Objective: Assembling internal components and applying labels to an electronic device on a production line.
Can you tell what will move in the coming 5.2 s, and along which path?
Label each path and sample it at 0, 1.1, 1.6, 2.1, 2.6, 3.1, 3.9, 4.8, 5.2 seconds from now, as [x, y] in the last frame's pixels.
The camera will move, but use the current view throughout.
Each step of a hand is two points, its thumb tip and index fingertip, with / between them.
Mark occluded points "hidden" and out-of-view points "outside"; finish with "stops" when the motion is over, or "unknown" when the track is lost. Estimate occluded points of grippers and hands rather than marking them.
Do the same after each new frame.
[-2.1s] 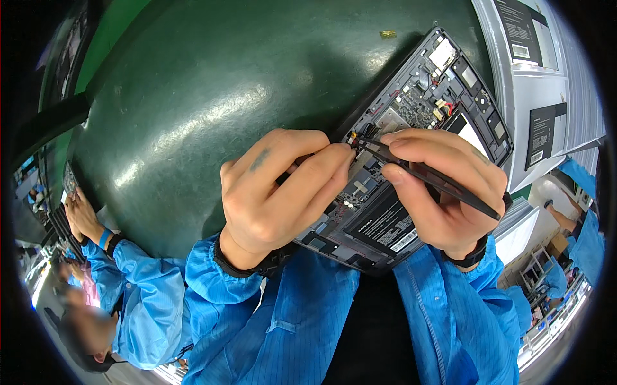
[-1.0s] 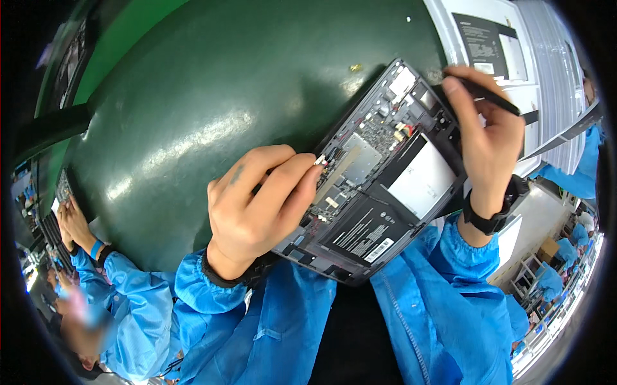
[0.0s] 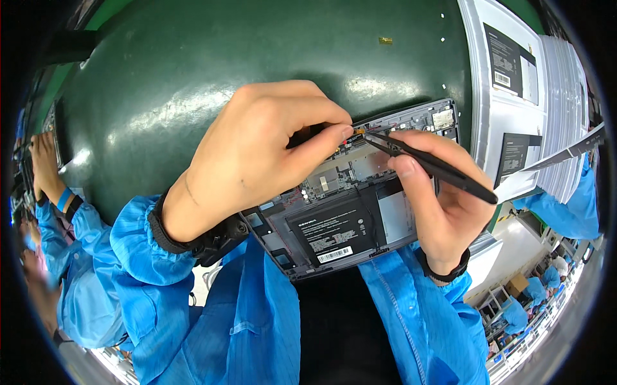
open tablet chassis with battery: [352, 188] [365, 184] [370, 179] [371, 179] [372, 180] [370, 177] [366, 180] [369, 181] [372, 180]
black tweezers: [432, 166] [443, 144] [443, 140] [444, 142] [442, 141] [442, 133] [441, 129] [447, 142] [455, 151]
left hand: [337, 134]/[340, 122] [345, 137]/[355, 123] [340, 144]/[357, 132] [327, 155]/[357, 132] [326, 147]/[357, 131] [336, 146]/[358, 131] [335, 143]/[354, 130] [345, 151]/[364, 131] [357, 153]/[370, 134]
right hand: [393, 165]/[406, 139] [416, 142]/[418, 125] [415, 136]/[416, 120] [414, 138]/[415, 126] [415, 132]/[412, 119] [419, 125]/[412, 109] [417, 123]/[410, 112] [434, 138]/[424, 122] [437, 155]/[432, 131]

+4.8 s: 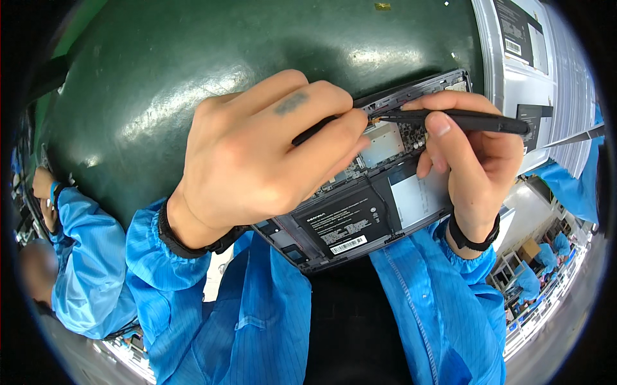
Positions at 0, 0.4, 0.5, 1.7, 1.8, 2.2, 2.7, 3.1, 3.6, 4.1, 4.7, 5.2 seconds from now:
black tweezers: [451, 119] [461, 131] [459, 131] [431, 185] [421, 176] [410, 184] [407, 182] [405, 182] [407, 177] stops
left hand: [331, 139]/[348, 116] [344, 140]/[356, 118] [346, 140]/[355, 120] [333, 134]/[342, 115] [329, 134]/[338, 114] [328, 133]/[338, 115] [324, 133]/[337, 115] [315, 137]/[331, 123] [316, 131]/[335, 118] [328, 151]/[347, 124] [322, 147]/[345, 127] [322, 150]/[342, 127]
right hand: [435, 116]/[422, 96] [440, 136]/[432, 107] [437, 138]/[435, 108] [398, 181]/[405, 156] [401, 169]/[396, 148] [399, 182]/[389, 162] [394, 179]/[382, 157] [392, 171]/[382, 154] [396, 170]/[388, 151] [398, 167]/[387, 148] [398, 169]/[385, 153] [403, 171]/[385, 151]

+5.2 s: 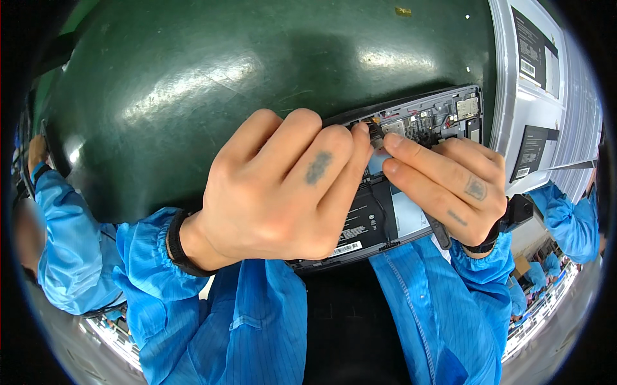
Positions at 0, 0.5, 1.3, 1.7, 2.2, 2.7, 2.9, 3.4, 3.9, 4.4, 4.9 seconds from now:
open tablet chassis with battery: [367, 178] [368, 178] [367, 177] [367, 176] [367, 182] [368, 181] [368, 181] [371, 178] [375, 186] [358, 172] [314, 65]
black tweezers: [410, 184] [417, 186] [438, 168] [443, 165] [446, 156] [438, 160] [437, 163] [437, 162] [439, 160] [490, 178] [496, 178]
left hand: [330, 150]/[353, 129] [326, 156]/[348, 133] [337, 149]/[355, 129] [336, 146]/[355, 124] [339, 148]/[359, 125] [324, 151]/[346, 130] [321, 153]/[343, 132] [321, 147]/[347, 131] [319, 151]/[348, 132] [244, 207]/[225, 186] [200, 114]/[182, 70]
right hand: [408, 179]/[394, 158] [410, 178]/[401, 155] [402, 160]/[407, 138] [403, 153]/[407, 129] [407, 148]/[412, 124] [395, 158]/[397, 131] [393, 161]/[393, 131] [393, 153]/[395, 129] [400, 150]/[403, 130] [464, 171]/[475, 155] [474, 172]/[491, 157]

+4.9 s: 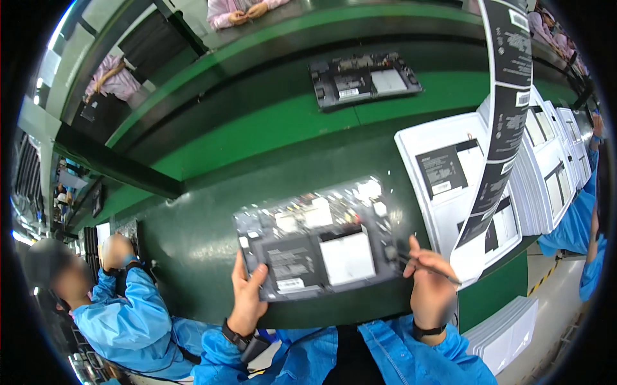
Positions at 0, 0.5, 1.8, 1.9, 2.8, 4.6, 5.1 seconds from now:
open tablet chassis with battery: [316, 241] [233, 115] [210, 134] stops
open tablet chassis with battery: [364, 81] [364, 81] [338, 85] [341, 79] [345, 264] [365, 257] [365, 258]
black tweezers: [429, 269] [407, 278] [404, 282] [406, 285] [428, 266] [386, 259] [385, 259]
left hand: [263, 263]/[252, 239] [210, 130]/[205, 124] [319, 95]/[316, 101] [317, 90]/[312, 91] [289, 307]/[279, 288] [329, 259]/[346, 243] [329, 260]/[347, 243]
right hand: [411, 272]/[417, 258] [399, 281]/[397, 271] [391, 287]/[392, 268] [386, 286]/[391, 275] [415, 277]/[424, 258] [368, 258]/[375, 243] [367, 258]/[374, 244]

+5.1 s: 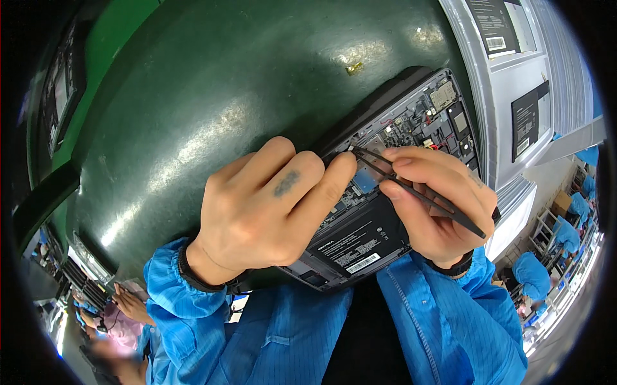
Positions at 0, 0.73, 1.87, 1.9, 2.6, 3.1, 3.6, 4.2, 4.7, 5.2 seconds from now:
open tablet chassis with battery: [378, 185] [377, 185] [376, 187] [376, 186] [385, 187] [371, 198] [373, 222] [370, 223] [368, 222] [359, 226]
black tweezers: [420, 192] [419, 193] [414, 201] [414, 201] [444, 204] [501, 99] [507, 163] [537, 42] [534, 39] [471, 82]
left hand: [308, 189]/[336, 158] [306, 190]/[334, 159] [307, 188]/[336, 157] [307, 188]/[336, 157] [301, 193]/[337, 157] [314, 180]/[311, 160] [310, 192]/[317, 176] [310, 192]/[309, 186] stops
right hand: [381, 184]/[399, 164] [380, 186]/[397, 165] [375, 190]/[393, 172] [375, 189]/[393, 171] [404, 198]/[428, 181] [454, 95]/[457, 78] [477, 158]/[484, 134] [521, 31]/[518, 19] [517, 28]/[510, 16] [449, 88]/[447, 64]

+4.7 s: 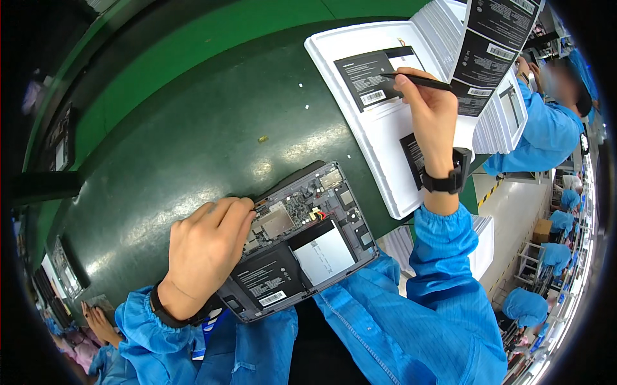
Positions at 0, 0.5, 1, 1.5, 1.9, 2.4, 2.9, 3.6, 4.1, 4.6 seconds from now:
open tablet chassis with battery: [291, 242] [285, 245] [279, 243] [278, 244] [277, 244] [279, 243] [280, 245] [277, 244] stops
black tweezers: [419, 80] [355, 132] [311, 229] [306, 230] [308, 224] [307, 224] [315, 223] [313, 229] [311, 230] [308, 232]
right hand: [400, 79]/[399, 72] [339, 140]/[337, 125] [306, 223]/[284, 212] [299, 226]/[277, 218] [299, 225]/[277, 213] [292, 222]/[278, 212] [299, 219]/[286, 210] [308, 227]/[286, 214] [306, 227]/[284, 215] [308, 229]/[287, 219]

